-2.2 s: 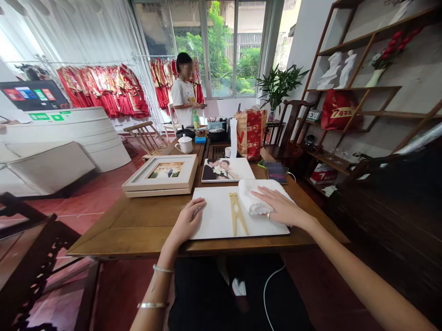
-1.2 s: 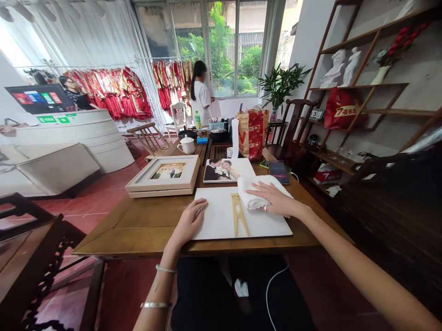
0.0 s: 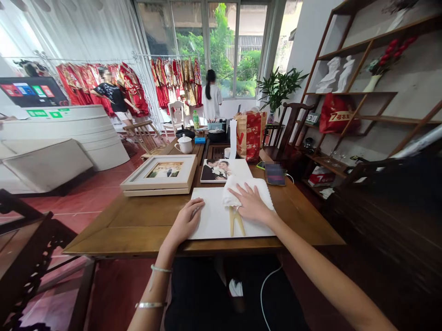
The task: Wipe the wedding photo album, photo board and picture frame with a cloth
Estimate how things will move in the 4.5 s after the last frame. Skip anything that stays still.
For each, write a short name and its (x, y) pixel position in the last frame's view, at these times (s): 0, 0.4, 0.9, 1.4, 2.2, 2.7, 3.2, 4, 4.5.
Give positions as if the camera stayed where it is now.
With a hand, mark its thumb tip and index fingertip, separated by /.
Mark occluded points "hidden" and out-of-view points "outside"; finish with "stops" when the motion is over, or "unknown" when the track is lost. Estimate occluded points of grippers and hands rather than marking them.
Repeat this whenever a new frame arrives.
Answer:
folded white cloth: (247, 194) (252, 234) (238, 189) (238, 235) (227, 205) (233, 213) (207, 187) (229, 237) (247, 190)
right hand: (237, 207)/(229, 189) (261, 263)/(229, 234) (227, 201)/(221, 186) (239, 267)/(211, 238) (218, 224)/(207, 204) (231, 230)/(215, 213) (201, 197)/(196, 193) (229, 268)/(203, 245) (239, 202)/(230, 189)

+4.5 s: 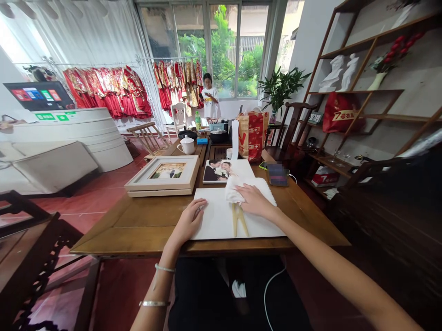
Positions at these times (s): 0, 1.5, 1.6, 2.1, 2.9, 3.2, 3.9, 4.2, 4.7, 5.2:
folded white cloth: (249, 191) (252, 224) (256, 236) (260, 188) (280, 217) (264, 189) (279, 232) (276, 220) (258, 188) (281, 235)
right hand: (241, 203)/(232, 190) (260, 255)/(228, 227) (269, 268)/(232, 238) (258, 201)/(244, 186) (291, 240)/(257, 217) (264, 202)/(246, 187) (292, 258)/(252, 230) (290, 245)/(254, 221) (256, 199)/(241, 185) (295, 267)/(253, 237)

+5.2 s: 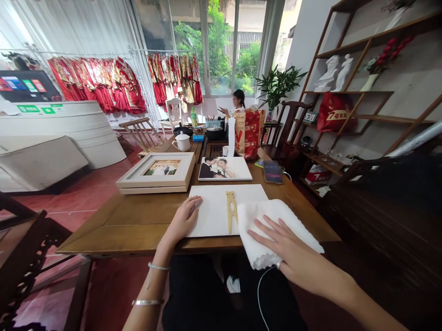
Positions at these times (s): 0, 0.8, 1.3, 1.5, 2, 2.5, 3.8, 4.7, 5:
folded white cloth: (276, 232) (236, 203) (247, 208) (242, 193) (231, 201) (239, 203) (226, 189) (225, 231) (250, 199)
right hand: (289, 263)/(248, 233) (236, 223)/(215, 204) (253, 229)/(228, 208) (236, 209)/(223, 191) (223, 221)/(209, 201) (243, 220)/(217, 206) (216, 199)/(209, 188) (234, 257)/(203, 239) (260, 219)/(235, 202)

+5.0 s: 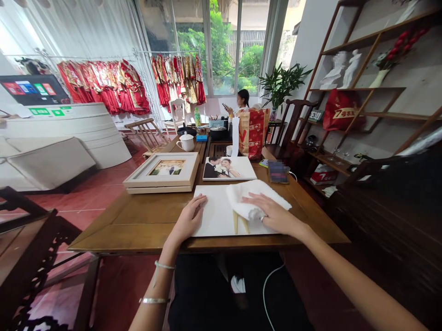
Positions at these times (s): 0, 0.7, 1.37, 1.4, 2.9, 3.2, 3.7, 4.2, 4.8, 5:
folded white cloth: (256, 200) (275, 214) (262, 188) (261, 187) (236, 191) (239, 233) (237, 188) (235, 229) (226, 204) (228, 230)
right hand: (267, 219)/(241, 203) (278, 239)/(250, 212) (251, 198)/(244, 184) (248, 195)/(243, 182) (228, 207)/(217, 189) (245, 262)/(214, 235) (229, 202)/(221, 186) (235, 256)/(210, 231) (217, 220)/(207, 201) (221, 258)/(202, 233)

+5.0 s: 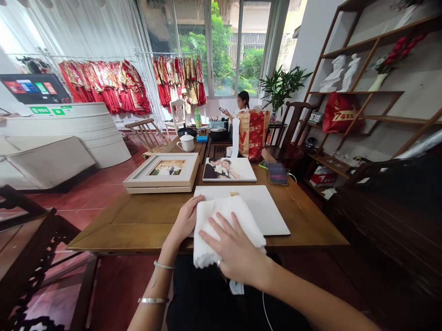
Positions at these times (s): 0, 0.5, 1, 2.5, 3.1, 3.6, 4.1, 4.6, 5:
folded white cloth: (227, 230) (233, 196) (216, 187) (260, 192) (276, 219) (255, 181) (274, 218) (264, 194) (258, 189)
right hand: (220, 258)/(201, 233) (229, 207)/(216, 198) (211, 198)/(200, 188) (256, 202)/(239, 186) (291, 241)/(254, 220) (252, 193)/(239, 181) (283, 242)/(250, 220) (265, 208)/(245, 194) (257, 201)/(240, 188)

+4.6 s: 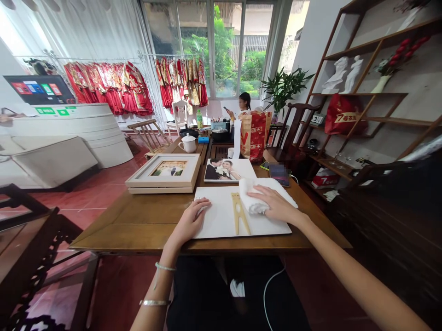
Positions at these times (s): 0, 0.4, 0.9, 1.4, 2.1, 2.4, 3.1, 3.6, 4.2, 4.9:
folded white cloth: (267, 196) (261, 190) (266, 235) (248, 192) (267, 215) (245, 192) (243, 224) (232, 208) (245, 211) (218, 189)
right hand: (268, 210)/(248, 195) (260, 203)/(243, 190) (275, 264)/(238, 232) (243, 201)/(227, 186) (271, 232)/(254, 210) (241, 199)/(230, 187) (262, 249)/(227, 225) (224, 230)/(211, 208) (243, 224)/(228, 207) (213, 197)/(206, 192)

